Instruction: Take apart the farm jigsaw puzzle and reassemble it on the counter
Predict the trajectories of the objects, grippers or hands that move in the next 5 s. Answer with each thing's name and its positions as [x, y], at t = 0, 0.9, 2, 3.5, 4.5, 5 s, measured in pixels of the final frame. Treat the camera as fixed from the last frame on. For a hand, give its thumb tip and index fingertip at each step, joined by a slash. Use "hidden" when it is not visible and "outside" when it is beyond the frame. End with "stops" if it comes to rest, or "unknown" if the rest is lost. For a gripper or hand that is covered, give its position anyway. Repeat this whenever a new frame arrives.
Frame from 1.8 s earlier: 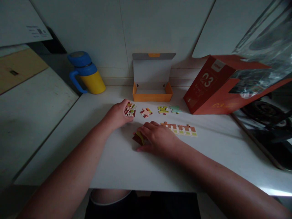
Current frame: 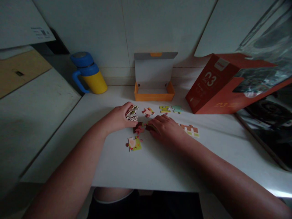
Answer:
stack of puzzle pieces: [132, 113] [128, 118] [129, 114] [125, 107] [129, 109] [134, 114]
brown puzzle piece with green stripe: [150, 128] hidden [154, 133] [152, 137] stops
brown and pink corner puzzle piece: [138, 128] [135, 129] [133, 132] stops
yellow-green and pink puzzle piece: [134, 144] [134, 144] [134, 144] [144, 160] [145, 141] [145, 129]
left hand: [138, 123]/[134, 113] [135, 128]/[133, 118] [137, 123]/[133, 115] [132, 115]/[127, 108] [134, 117]/[131, 107] [134, 125]/[136, 113]
right hand: [151, 130]/[149, 127] [148, 134]/[141, 127] [160, 138]/[158, 131] [149, 168]/[145, 160] [146, 142]/[140, 135] [147, 126]/[148, 124]

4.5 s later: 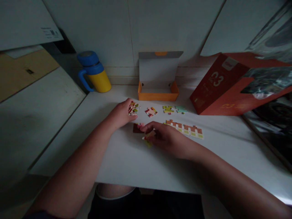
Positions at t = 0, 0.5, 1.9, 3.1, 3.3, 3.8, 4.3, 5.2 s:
stack of puzzle pieces: [133, 108] [137, 113] [132, 109] [140, 112] stops
yellow-green and pink puzzle piece: [148, 139] [149, 128] [140, 123] hidden hidden hidden hidden [137, 127]
left hand: [137, 116]/[134, 106] [137, 124]/[140, 112] [134, 117]/[133, 108] [149, 122]/[147, 106] [150, 123]/[146, 106] [147, 124]/[145, 106] [148, 123]/[146, 108] [146, 124]/[146, 113]
right hand: [149, 141]/[143, 134] [150, 125]/[151, 123] [141, 126]/[138, 119] [140, 121]/[134, 104] [141, 120]/[135, 103] [140, 121]/[134, 104] [144, 118]/[138, 103] [160, 141]/[161, 133]

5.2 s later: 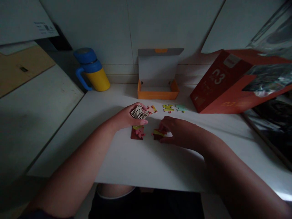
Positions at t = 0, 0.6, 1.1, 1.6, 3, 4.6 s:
stack of puzzle pieces: [139, 113] [145, 115] [147, 118] [147, 118] [135, 106] [143, 115]
left hand: [147, 123]/[146, 112] [150, 124]/[151, 111] [150, 123]/[154, 111] [150, 126]/[153, 112] [145, 108]/[141, 102] [152, 126]/[151, 115]
right hand: [160, 140]/[162, 132] [153, 117]/[152, 118] [151, 122]/[153, 115] [153, 120]/[152, 115] [162, 117]/[161, 120] [156, 122]/[156, 121]

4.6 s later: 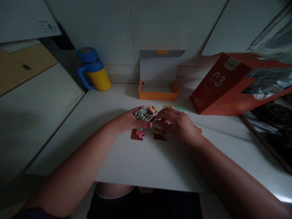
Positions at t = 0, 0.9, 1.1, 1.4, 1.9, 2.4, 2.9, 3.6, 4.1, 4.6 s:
stack of puzzle pieces: [143, 115] [148, 119] [146, 118] [144, 113] stops
brown-spotted cow puzzle piece: hidden hidden [149, 118] [156, 109] [171, 118] [177, 125] [176, 124] [201, 120] [198, 121] [196, 120]
left hand: [153, 126]/[151, 115] [146, 127]/[154, 109] [146, 125]/[152, 110] [146, 121]/[146, 109] stops
right hand: [156, 122]/[157, 122] [149, 127]/[149, 118] [153, 124]/[153, 117] [160, 117]/[163, 108] [178, 122]/[174, 113] [174, 131]/[172, 122] [174, 128]/[175, 121] [200, 118]/[199, 119] [196, 119]/[194, 120] [197, 120]/[195, 119]

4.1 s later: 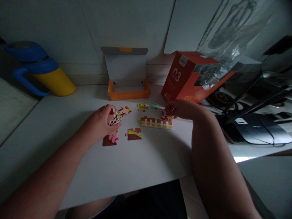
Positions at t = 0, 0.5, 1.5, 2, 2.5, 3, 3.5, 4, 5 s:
stack of puzzle pieces: [115, 117] [115, 117] [114, 117] [115, 118] [114, 118] [112, 117] [102, 115] stops
brown-spotted cow puzzle piece: [168, 115] [167, 114] [168, 115] [168, 115] [162, 121] [141, 129] [154, 121] [155, 122] [155, 115]
joined fence puzzle strip: [156, 123] [156, 123] [156, 123] [156, 123] [156, 123] [153, 124] [151, 124] [145, 128] [147, 130]
left hand: [120, 123]/[116, 112] [119, 122]/[116, 112] [119, 123]/[116, 112] [120, 122]/[116, 112] [120, 123]/[116, 113] [115, 124]/[114, 114] [106, 121]/[104, 111] stops
right hand: [167, 114]/[166, 114] [168, 114]/[166, 114] [168, 117]/[166, 114] [167, 122]/[166, 116] [162, 127]/[160, 121] [140, 138]/[140, 135] [150, 128]/[150, 117] [155, 129]/[148, 115] [154, 112]/[158, 112]

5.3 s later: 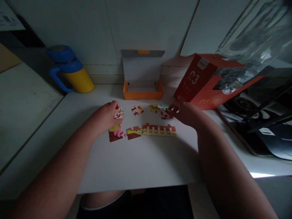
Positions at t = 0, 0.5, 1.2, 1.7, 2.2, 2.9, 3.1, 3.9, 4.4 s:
peach, red and yellow puzzle piece: [137, 110] [137, 110] [138, 110] [150, 106] [153, 117] [166, 116] stops
brown-spotted cow puzzle piece: [167, 114] [166, 116] [166, 116] [166, 116] [167, 118] [169, 122] [168, 126] [170, 129] [169, 130]
joined fence puzzle strip: [159, 130] [159, 130] [159, 130] [159, 130] [159, 130] [159, 138] [160, 142] stops
right hand: [168, 111]/[170, 112] [170, 111]/[171, 112] [143, 114]/[139, 107] [150, 108]/[153, 106] [157, 120]/[159, 119] [168, 120]/[169, 121] [169, 124]/[169, 126] [172, 132]/[177, 129] [169, 117]/[172, 115]

